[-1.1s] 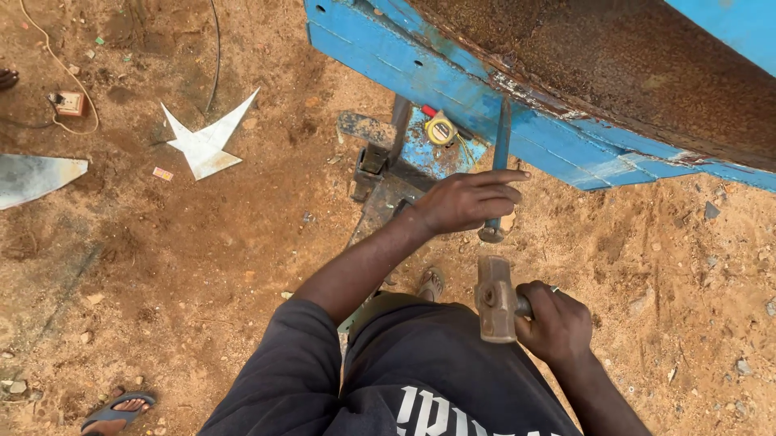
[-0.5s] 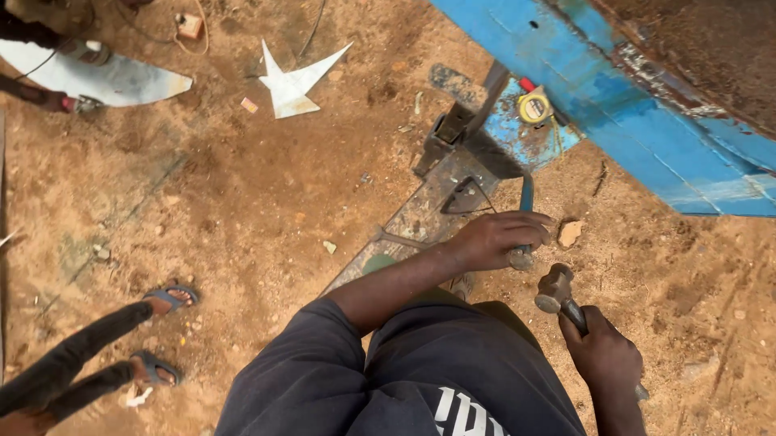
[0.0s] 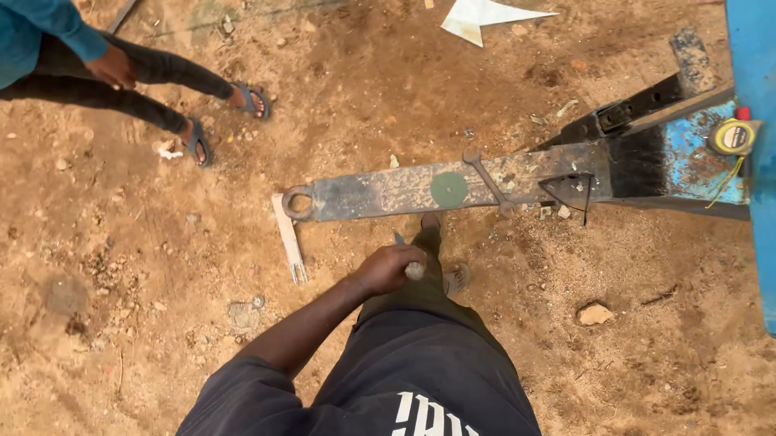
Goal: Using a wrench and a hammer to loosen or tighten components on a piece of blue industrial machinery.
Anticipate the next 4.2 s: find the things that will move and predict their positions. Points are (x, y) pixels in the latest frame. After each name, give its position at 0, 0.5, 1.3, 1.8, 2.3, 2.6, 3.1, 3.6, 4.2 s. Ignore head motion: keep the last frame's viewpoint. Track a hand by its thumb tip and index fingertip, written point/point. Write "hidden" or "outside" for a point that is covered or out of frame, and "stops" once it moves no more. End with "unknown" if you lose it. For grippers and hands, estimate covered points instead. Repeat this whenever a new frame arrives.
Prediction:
blue steel chisel: (409, 257) (298, 302) (159, 283) (129, 162) (135, 56) (151, 16) outside outside outside
steel hammer: (567, 324) (534, 308) (383, 237) (349, 161) (349, 155) (327, 143) (335, 102) (310, 54) hidden
left hand: (413, 277)/(424, 268) (298, 313)/(303, 307) (161, 282)/(169, 276) (134, 164)/(140, 163) (135, 62)/(141, 65) (149, 17)/(152, 21) outside outside outside
right hand: (548, 388)/(557, 399) (523, 310)/(528, 328) (383, 247)/(398, 252) (345, 169)/(355, 176) (343, 159)/(346, 167) (320, 143)/(320, 149) (327, 91)/(324, 96) (308, 47)/(296, 54) outside

